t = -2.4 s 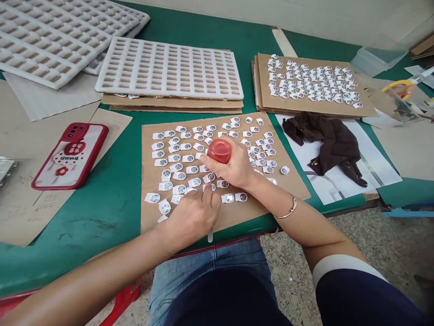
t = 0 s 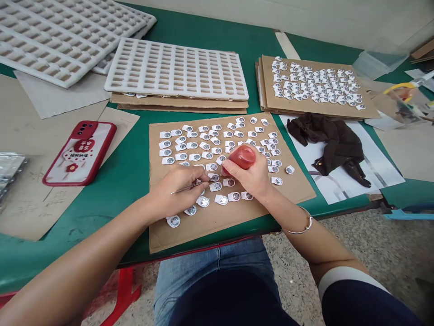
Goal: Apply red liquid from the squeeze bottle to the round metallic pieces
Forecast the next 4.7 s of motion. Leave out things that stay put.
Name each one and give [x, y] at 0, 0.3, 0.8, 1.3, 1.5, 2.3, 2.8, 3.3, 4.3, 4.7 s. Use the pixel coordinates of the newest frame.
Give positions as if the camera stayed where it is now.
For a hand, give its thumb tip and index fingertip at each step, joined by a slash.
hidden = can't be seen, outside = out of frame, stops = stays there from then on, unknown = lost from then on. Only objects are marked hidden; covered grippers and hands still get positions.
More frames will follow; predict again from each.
red squeeze bottle: [240, 159] [240, 161] [239, 163] [239, 163] [239, 164] [238, 165] [237, 165] [236, 165] [235, 166] [294, 140]
metal tweezers: [191, 187] [190, 187] [190, 187] [192, 186] [191, 186] [191, 186] [190, 186] [190, 182] [184, 175] [151, 152]
left hand: [206, 183]/[210, 184] [205, 184]/[210, 185] [205, 184]/[210, 186] [204, 184]/[209, 186] [204, 185]/[209, 186] [206, 183]/[207, 185] [206, 183]/[208, 186] [206, 181]/[207, 185] [206, 180]/[205, 180] [184, 155]/[185, 163]
right hand: [224, 163]/[232, 158] [222, 167]/[231, 160] [222, 169]/[230, 164] [222, 169]/[230, 164] [222, 169]/[230, 165] [221, 170]/[229, 166] [220, 170]/[229, 165] [219, 170]/[228, 164] [217, 171]/[226, 164] [302, 126]/[285, 138]

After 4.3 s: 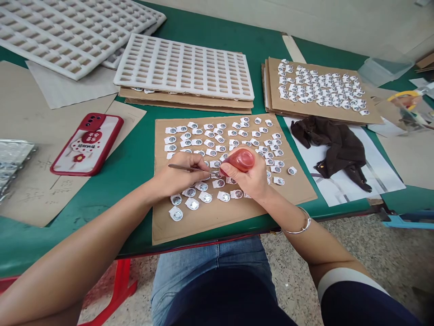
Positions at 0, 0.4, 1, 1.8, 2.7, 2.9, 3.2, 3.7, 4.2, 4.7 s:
red squeeze bottle: [239, 162] [299, 139] [339, 136] [336, 136] [326, 138] [322, 139] [320, 139] [318, 139] [314, 139] [297, 142]
metal tweezers: [189, 169] [160, 144] [204, 173] [203, 155] [202, 167] [211, 175] [211, 173] [212, 169] [212, 165] [185, 144]
left hand: [210, 175]/[209, 176] [192, 149]/[191, 157] [213, 173]/[217, 170] [218, 160]/[215, 162] [212, 169]/[212, 169] [212, 177]/[215, 171] [213, 176]/[218, 168] [213, 181]/[218, 177] [208, 169]/[215, 165] [195, 152]/[198, 151]
right hand: [222, 166]/[231, 160] [308, 125]/[291, 137] [371, 119]/[334, 134] [366, 118]/[332, 132] [354, 120]/[327, 132] [350, 121]/[323, 131] [344, 120]/[321, 134] [346, 118]/[318, 135] [344, 120]/[309, 133] [323, 119]/[295, 137]

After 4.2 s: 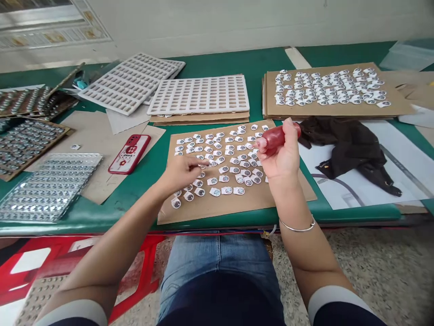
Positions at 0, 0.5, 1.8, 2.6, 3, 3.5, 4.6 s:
red squeeze bottle: [278, 138] [268, 142] [270, 141] [263, 143] [248, 137] [247, 138] [223, 151]
metal tweezers: [202, 166] [183, 150] [201, 161] [118, 166] [138, 179] [191, 170] [194, 202]
left hand: [198, 168]/[206, 166] [189, 156]/[194, 156] [209, 167]/[203, 169] [138, 167]/[145, 166] [165, 172]/[167, 166] [201, 171]/[203, 170] [206, 193]/[209, 186]
right hand: [296, 119]/[275, 133] [283, 120]/[266, 138] [287, 117]/[270, 136] [272, 122]/[262, 141] [255, 113]/[246, 135] [253, 116]/[244, 136] [214, 145]/[218, 154]

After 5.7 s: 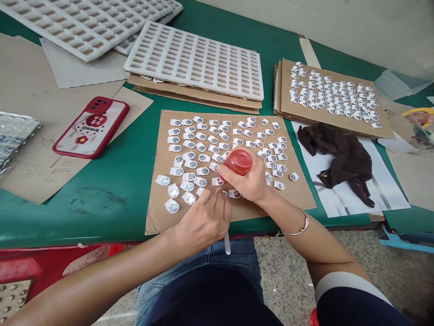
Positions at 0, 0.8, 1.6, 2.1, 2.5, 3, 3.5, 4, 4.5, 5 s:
red squeeze bottle: [237, 164] [236, 163] [236, 162] [238, 159] [240, 161] [240, 162] [287, 173] [256, 193] [252, 190] [252, 190]
metal tweezers: [226, 228] [225, 227] [225, 227] [223, 226] [220, 223] [212, 214] [203, 183] [196, 179] stops
left hand: [224, 206]/[227, 195] [222, 205]/[228, 195] [223, 205]/[228, 196] [223, 203]/[227, 197] [220, 202]/[222, 204] [215, 198]/[219, 201] [217, 184]/[216, 191] [213, 182]/[213, 185] stops
right hand: [217, 168]/[228, 165] [218, 169]/[228, 165] [218, 167]/[228, 163] [220, 164]/[231, 158] [220, 165]/[234, 162] [220, 167]/[233, 162] [267, 176]/[283, 156] [242, 190]/[253, 180] [238, 189]/[249, 177] [237, 189]/[248, 178]

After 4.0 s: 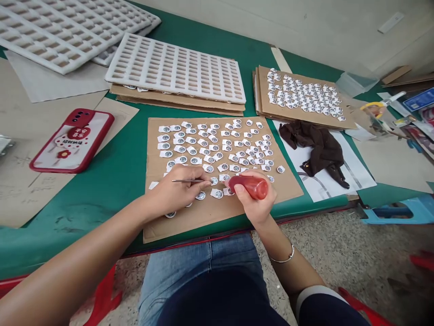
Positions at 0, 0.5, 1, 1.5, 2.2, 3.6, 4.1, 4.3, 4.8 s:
right hand: [236, 186]/[244, 175] [232, 185]/[241, 173] [231, 185]/[240, 174] [232, 187]/[241, 176] [233, 188]/[240, 177] [231, 190]/[239, 179] [230, 190]/[237, 178] stops

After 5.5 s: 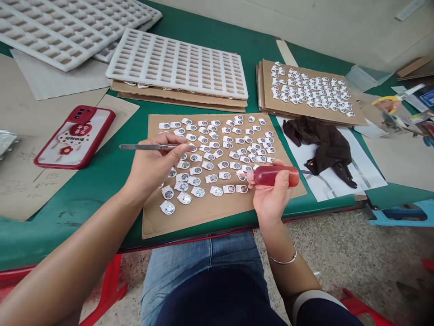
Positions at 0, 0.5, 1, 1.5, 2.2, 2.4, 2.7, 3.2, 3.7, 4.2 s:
red squeeze bottle: [273, 177] [277, 170] [278, 175] [276, 178] [270, 164] [273, 164] [272, 165] [249, 167] [235, 173] [233, 172]
metal tweezers: [156, 147] [120, 126] [107, 122] [125, 125] [192, 205] [194, 203] [195, 204] [221, 233] [229, 245] [229, 245]
left hand: [190, 147]/[187, 144] [156, 118]/[150, 118] [139, 114]/[134, 116] [158, 125]/[159, 123] [215, 200]/[218, 194] [215, 198]/[217, 193] [216, 199]/[219, 194] [219, 212]/[224, 213] [223, 218]/[226, 211] [222, 218]/[226, 211]
right hand: [282, 172]/[275, 158] [285, 165]/[273, 156] [287, 169]/[272, 162] [284, 171]/[271, 170] [264, 158]/[260, 156] [269, 156]/[264, 154] [269, 156]/[265, 155] [234, 167]/[238, 163] [217, 176]/[225, 170] [216, 176]/[225, 170]

